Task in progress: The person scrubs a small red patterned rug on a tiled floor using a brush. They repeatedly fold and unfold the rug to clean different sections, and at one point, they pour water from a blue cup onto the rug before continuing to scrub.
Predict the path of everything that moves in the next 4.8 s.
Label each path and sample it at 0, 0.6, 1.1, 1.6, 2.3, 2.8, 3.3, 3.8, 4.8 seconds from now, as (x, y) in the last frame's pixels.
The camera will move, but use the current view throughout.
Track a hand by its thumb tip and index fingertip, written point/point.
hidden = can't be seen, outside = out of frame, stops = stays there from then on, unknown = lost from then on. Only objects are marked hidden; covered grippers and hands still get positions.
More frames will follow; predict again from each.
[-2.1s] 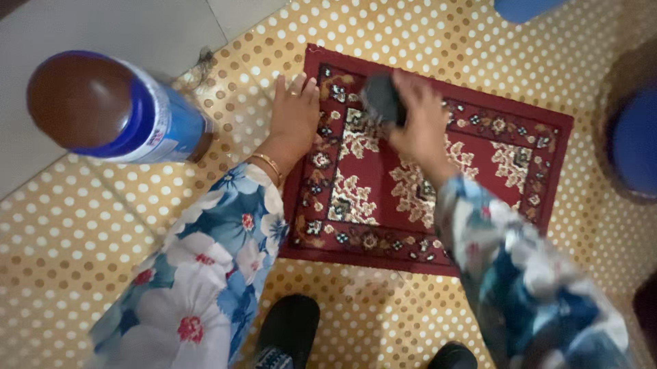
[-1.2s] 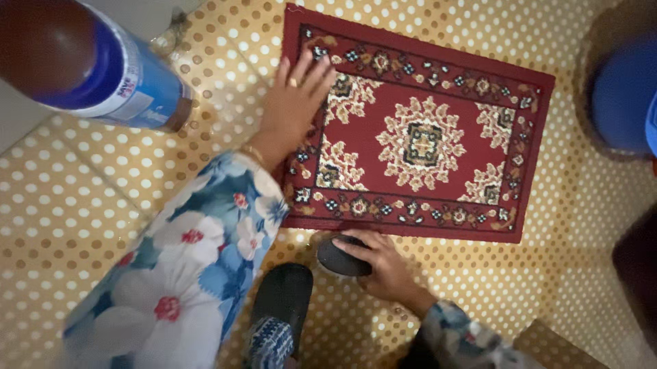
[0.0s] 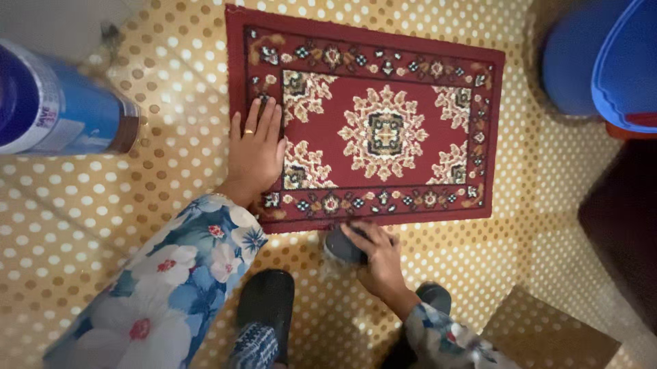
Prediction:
dark oval scrub brush: (347, 244) (405, 27) (373, 196) (467, 173) (414, 62) (391, 248) (482, 45) (447, 160) (448, 42)
left hand: (285, 142)/(277, 106) (298, 146)/(293, 108) (296, 151)/(292, 114) (299, 185)/(292, 130) (332, 184)/(284, 140) (336, 177)/(286, 141) (356, 194)/(291, 167) (357, 193)/(291, 164) (356, 185)/(291, 158)
right hand: (360, 267)/(343, 227) (402, 49)/(418, 10) (377, 220)/(374, 181) (472, 197)/(467, 153) (410, 88)/(423, 43) (401, 258)/(382, 237) (472, 66)/(492, 31) (457, 183)/(448, 152) (436, 76)/(443, 38)

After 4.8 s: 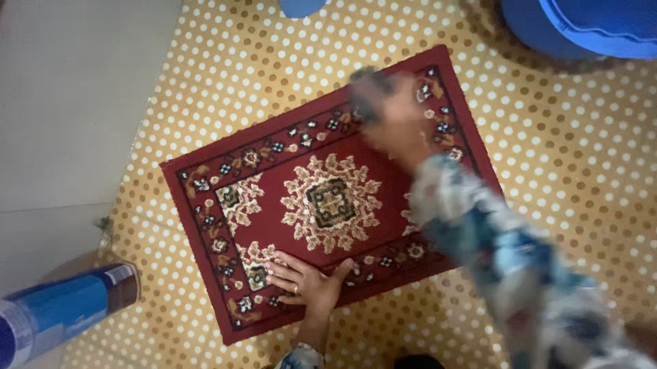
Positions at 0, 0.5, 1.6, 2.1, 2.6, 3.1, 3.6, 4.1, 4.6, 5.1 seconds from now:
dark oval scrub brush: (370, 94) (344, 150) (406, 251) (415, 278) (439, 239) (431, 234) (446, 184) (281, 161) (315, 142) (321, 159)
small red patterned rug: (331, 203) (331, 203) (331, 203) (331, 203) (332, 199) (315, 212) (367, 196) (375, 182) stops
left hand: (351, 261)/(279, 256) (346, 260)/(272, 253) (342, 265)/(268, 257) (345, 266)/(267, 257) (244, 271)/(208, 284) (258, 243)/(255, 245) (357, 263)/(311, 234) (357, 266)/(306, 238) (353, 267)/(301, 240) (335, 258)/(308, 235)
right hand: (376, 130)/(363, 93) (350, 166)/(329, 138) (410, 267)/(403, 236) (417, 301)/(412, 258) (437, 260)/(444, 215) (427, 256)/(434, 209) (435, 203)/(461, 162) (300, 186)/(272, 155) (331, 163)/(307, 125) (343, 180)/(307, 150)

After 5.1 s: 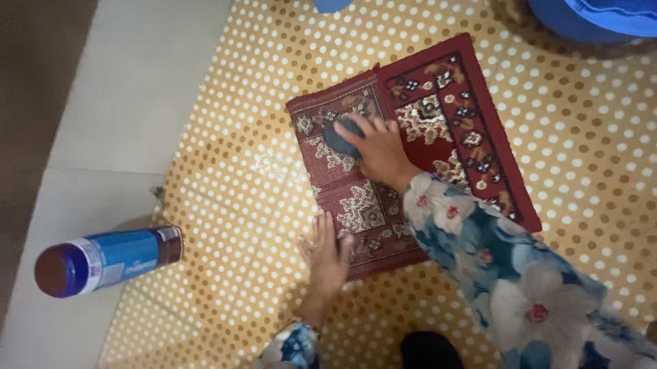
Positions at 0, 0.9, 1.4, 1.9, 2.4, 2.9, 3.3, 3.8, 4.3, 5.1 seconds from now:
dark oval scrub brush: (345, 138) (415, 108) (412, 104) (470, 269) (437, 72) (450, 106) (489, 259) (470, 234) (428, 200) (282, 255)
small red patterned rug: (406, 164) (406, 164) (406, 164) (406, 164) (406, 164) (406, 164) (406, 164) (390, 168) (335, 185) (364, 183)
left hand: (351, 234)/(326, 213) (371, 258)/(325, 209) (356, 245)/(328, 210) (361, 260)/(322, 209) (353, 240)/(342, 196) (345, 230)/(344, 193) (367, 260)/(340, 198) (425, 228)/(419, 214) (234, 252)/(237, 228) (247, 264)/(233, 247)
right hand: (364, 161)/(332, 128) (431, 136)/(411, 87) (431, 142)/(407, 98) (496, 288)/(451, 253) (455, 94)/(445, 47) (464, 130)/(446, 92) (504, 280)/(475, 245) (472, 264)/(473, 212) (430, 230)/(423, 176) (295, 273)/(272, 246)

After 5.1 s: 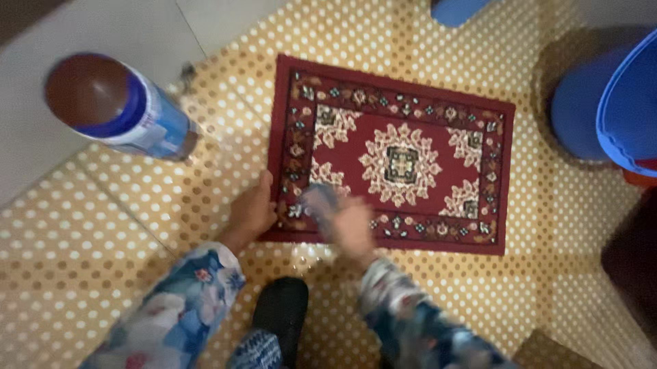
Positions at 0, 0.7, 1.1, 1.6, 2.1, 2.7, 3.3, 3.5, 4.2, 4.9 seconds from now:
dark oval scrub brush: (321, 207) (384, 169) (368, 134) (501, 133) (535, 110) (568, 168) (546, 219) (397, 214) (389, 153) (279, 197)
left hand: (275, 205)/(267, 183) (299, 206)/(281, 178) (293, 207)/(278, 179) (300, 210)/(284, 182) (303, 204)/(284, 178) (302, 201)/(285, 174) (300, 204)/(282, 173) (304, 202)/(286, 170) (292, 124)/(299, 94) (276, 102)/(279, 88)
right hand: (325, 228)/(317, 195) (376, 195)/(381, 165) (357, 147)/(370, 117) (489, 127)/(506, 116) (519, 118)/(547, 96) (548, 157)/(587, 152) (525, 214)/(555, 207) (415, 224)/(414, 203) (386, 172)/(405, 132) (297, 219)/(274, 185)

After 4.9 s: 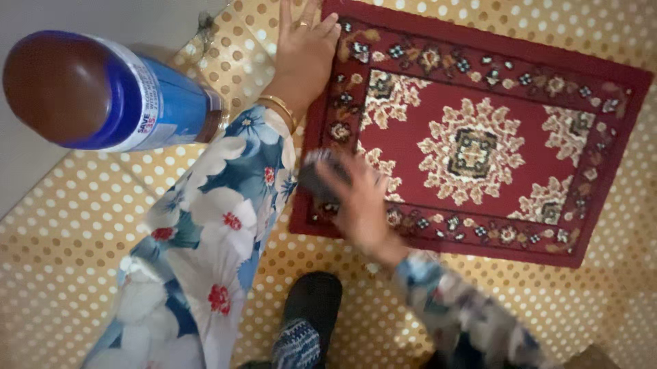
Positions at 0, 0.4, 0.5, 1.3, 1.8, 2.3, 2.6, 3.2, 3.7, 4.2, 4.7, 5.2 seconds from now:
dark oval scrub brush: (323, 177) (326, 249) (387, 140) (363, 244) (464, 74) (424, 127) (402, 274) (542, 53) (483, 174) (571, 279) (587, 255) (517, 200)
left hand: (329, 44)/(335, 23) (341, 69)/(345, 38) (346, 70)/(345, 42) (351, 82)/(351, 54) (359, 121)/(370, 86) (357, 123)/(367, 91) (361, 142)/(372, 100) (348, 190)/(372, 122) (352, 181)/(375, 117) (390, 226)/(385, 154) (410, 236)/(383, 161) (407, 240)/(375, 165)
right hand: (341, 204)/(320, 165) (354, 268)/(325, 227) (395, 159)/(392, 112) (374, 270)/(360, 232) (474, 102)/(480, 47) (426, 153)/(431, 109) (405, 295)/(404, 253) (536, 84)/(563, 32) (487, 198)/(491, 158) (544, 300)/(568, 249) (549, 266)/(585, 239) (488, 227)/(506, 184)

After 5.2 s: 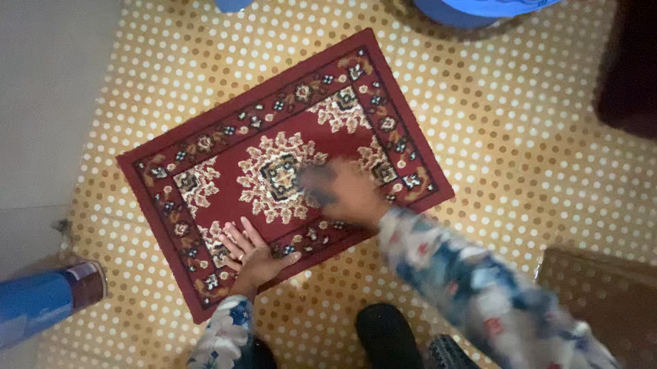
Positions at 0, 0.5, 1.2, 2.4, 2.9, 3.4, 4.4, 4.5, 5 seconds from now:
dark oval scrub brush: (317, 184) (236, 174) (298, 94) (361, 144) stops
blue plastic cup: hidden hidden hidden outside outside outside (95, 351) (86, 366) (109, 332)
left hand: (302, 256)/(239, 220) (302, 258)/(239, 221) (298, 258)/(235, 223) (308, 204)/(249, 181) (335, 188)/(275, 164) (296, 174)/(274, 168) (182, 191)/(186, 200) (178, 184)/(189, 191) (172, 191)/(182, 197)
right hand: (329, 212)/(316, 174) (247, 185)/(229, 149) (301, 118)/(295, 81) outside outside outside (136, 341)/(125, 323) (113, 351)/(107, 332) (147, 338)/(143, 323)

